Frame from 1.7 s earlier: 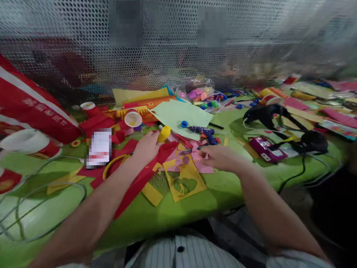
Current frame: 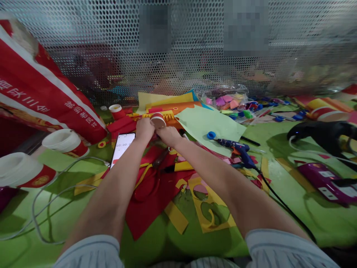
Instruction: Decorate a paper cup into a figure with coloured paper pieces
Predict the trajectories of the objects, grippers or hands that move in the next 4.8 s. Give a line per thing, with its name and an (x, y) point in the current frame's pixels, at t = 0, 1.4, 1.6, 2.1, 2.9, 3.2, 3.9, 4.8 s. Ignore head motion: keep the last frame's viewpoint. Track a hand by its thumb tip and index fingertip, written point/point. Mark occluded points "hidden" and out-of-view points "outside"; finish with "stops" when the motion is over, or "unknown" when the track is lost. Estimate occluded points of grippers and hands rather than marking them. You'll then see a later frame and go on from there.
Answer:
red paper cup figure with yellow paper arms and rolls: (158, 118) (187, 173) (186, 176) (182, 175) (177, 169) (177, 169) (182, 143) (175, 124)
left hand: (149, 124)/(151, 123) (166, 197)/(171, 174) (170, 199)/(170, 174) (173, 144)/(169, 147) (174, 148)/(162, 153) (175, 151)/(164, 154) unknown
right hand: (160, 134)/(156, 134) (224, 159)/(219, 157) (219, 157)/(216, 155) (213, 154)/(209, 152) (204, 166)/(207, 164) (202, 166)/(206, 164) (203, 128)/(210, 127) (209, 145)/(210, 143)

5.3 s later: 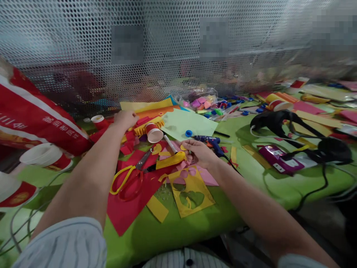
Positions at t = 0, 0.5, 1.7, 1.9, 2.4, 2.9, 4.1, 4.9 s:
left hand: (139, 119)/(138, 118) (176, 156)/(176, 157) (181, 171)/(182, 168) (181, 170)/(184, 168) (172, 159)/(173, 159) (173, 159)/(174, 161) (175, 161)/(175, 161) (174, 164)/(174, 149)
right hand: (180, 143)/(182, 146) (174, 155)/(172, 154) (190, 140)/(177, 149) (185, 142)/(175, 152) (175, 157)/(174, 160) (177, 161)/(174, 165) stops

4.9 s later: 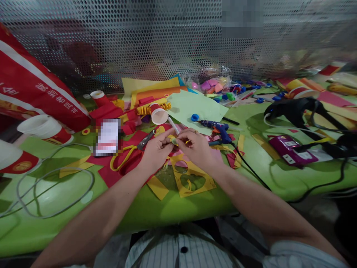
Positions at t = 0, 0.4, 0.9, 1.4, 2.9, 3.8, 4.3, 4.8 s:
blue hot glue gun: (218, 127) (218, 127) (218, 127) (218, 127) hidden (209, 116) (199, 135) (195, 138)
small yellow paper circle: (173, 139) (174, 139) (174, 141) (175, 140) (171, 138) (158, 129) stops
left hand: (176, 145)/(177, 129) (177, 144)/(176, 128) (179, 142)/(175, 140) (178, 141)/(174, 143) (170, 138)/(167, 139) (158, 130)/(157, 132) (159, 130)/(157, 131) (161, 130)/(160, 131)

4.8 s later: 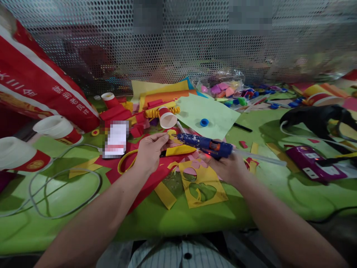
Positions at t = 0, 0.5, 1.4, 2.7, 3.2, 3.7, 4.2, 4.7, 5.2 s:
blue hot glue gun: (209, 145) (209, 146) (212, 144) (227, 126) (231, 127) stops
small yellow paper circle: (171, 134) (172, 134) (171, 134) (183, 142) (191, 158) (192, 159) (185, 148) stops
left hand: (172, 135)/(170, 136) (173, 135)/(171, 136) (173, 136)/(170, 137) (182, 145)/(179, 143) (192, 160)/(192, 160) (191, 162)/(191, 164) (186, 149)/(185, 149) stops
right hand: (200, 154)/(199, 151) (199, 156)/(199, 153) (201, 154)/(200, 153) (219, 116)/(224, 129) (193, 150)/(192, 151) (192, 157)/(191, 158) (192, 143)/(193, 145) (187, 146)/(191, 148) (188, 147)/(192, 150)

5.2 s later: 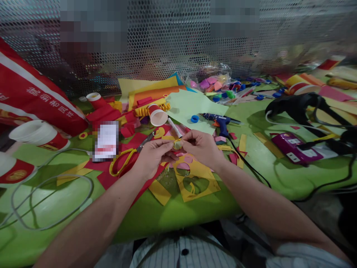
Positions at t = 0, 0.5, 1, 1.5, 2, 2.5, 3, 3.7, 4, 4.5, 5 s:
red paper cup figure with yellow paper arms and rolls: (155, 110) (155, 110) (155, 110) (155, 110) (155, 110) (155, 110) (155, 110) (152, 112) (151, 110) (156, 114) (167, 127)
small yellow paper circle: (177, 146) (177, 145) (177, 145) (177, 145) (177, 145) (176, 144) (175, 144) (141, 124) (138, 124) (134, 119) (148, 126)
small pale green paper circle: (178, 145) (178, 145) (177, 145) (178, 147) hidden hidden hidden (141, 124) (138, 123) (134, 119) (148, 125)
left hand: (178, 145)/(177, 147) (180, 148)/(178, 148) (179, 148)/(178, 147) (181, 148)/(179, 151) (183, 152)/(180, 153) (179, 145)/(177, 150) (177, 143)/(175, 149) (144, 123)/(142, 128) (138, 122)/(136, 125) (132, 118)/(130, 121) (147, 128)/(144, 125)
right hand: (178, 143)/(182, 145) (179, 144)/(182, 147) (176, 143)/(180, 145) (177, 143)/(180, 148) (175, 144)/(180, 149) (175, 145)/(180, 149) (173, 147)/(177, 150) (150, 114)/(160, 116) (152, 112)/(159, 118) (161, 132)/(170, 120) (178, 142)/(182, 134)

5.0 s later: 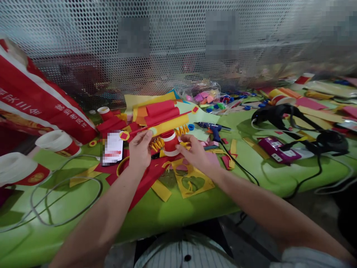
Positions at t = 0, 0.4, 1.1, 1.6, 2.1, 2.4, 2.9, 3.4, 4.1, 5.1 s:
blue hot glue gun: (213, 129) (213, 129) (213, 129) (213, 129) (213, 129) (213, 129) (213, 129) (213, 129) hidden (235, 115)
small yellow paper circle: (153, 132) (158, 134) (152, 150) (156, 127) (160, 129) (159, 124) stops
small pale green paper circle: (153, 131) (158, 133) (157, 129) (156, 126) (160, 128) (159, 124) (160, 122) (176, 125) (197, 129) hidden
left hand: (152, 133)/(149, 132) (157, 134)/(154, 134) (150, 151)/(149, 147) (158, 126)/(153, 129) (162, 128)/(159, 129) (160, 126)/(160, 124) (161, 124)/(160, 124) (160, 120)/(158, 126) (160, 122)/(159, 123) (157, 122)/(158, 123)
right hand: (177, 146)/(181, 139) (190, 122)/(191, 117) (186, 120)/(189, 114) (185, 122)/(188, 116) (185, 122)/(188, 117) (213, 118)/(213, 116) (189, 126)/(187, 127) (167, 123)/(165, 126) (189, 124)/(186, 124) (225, 126)/(230, 125)

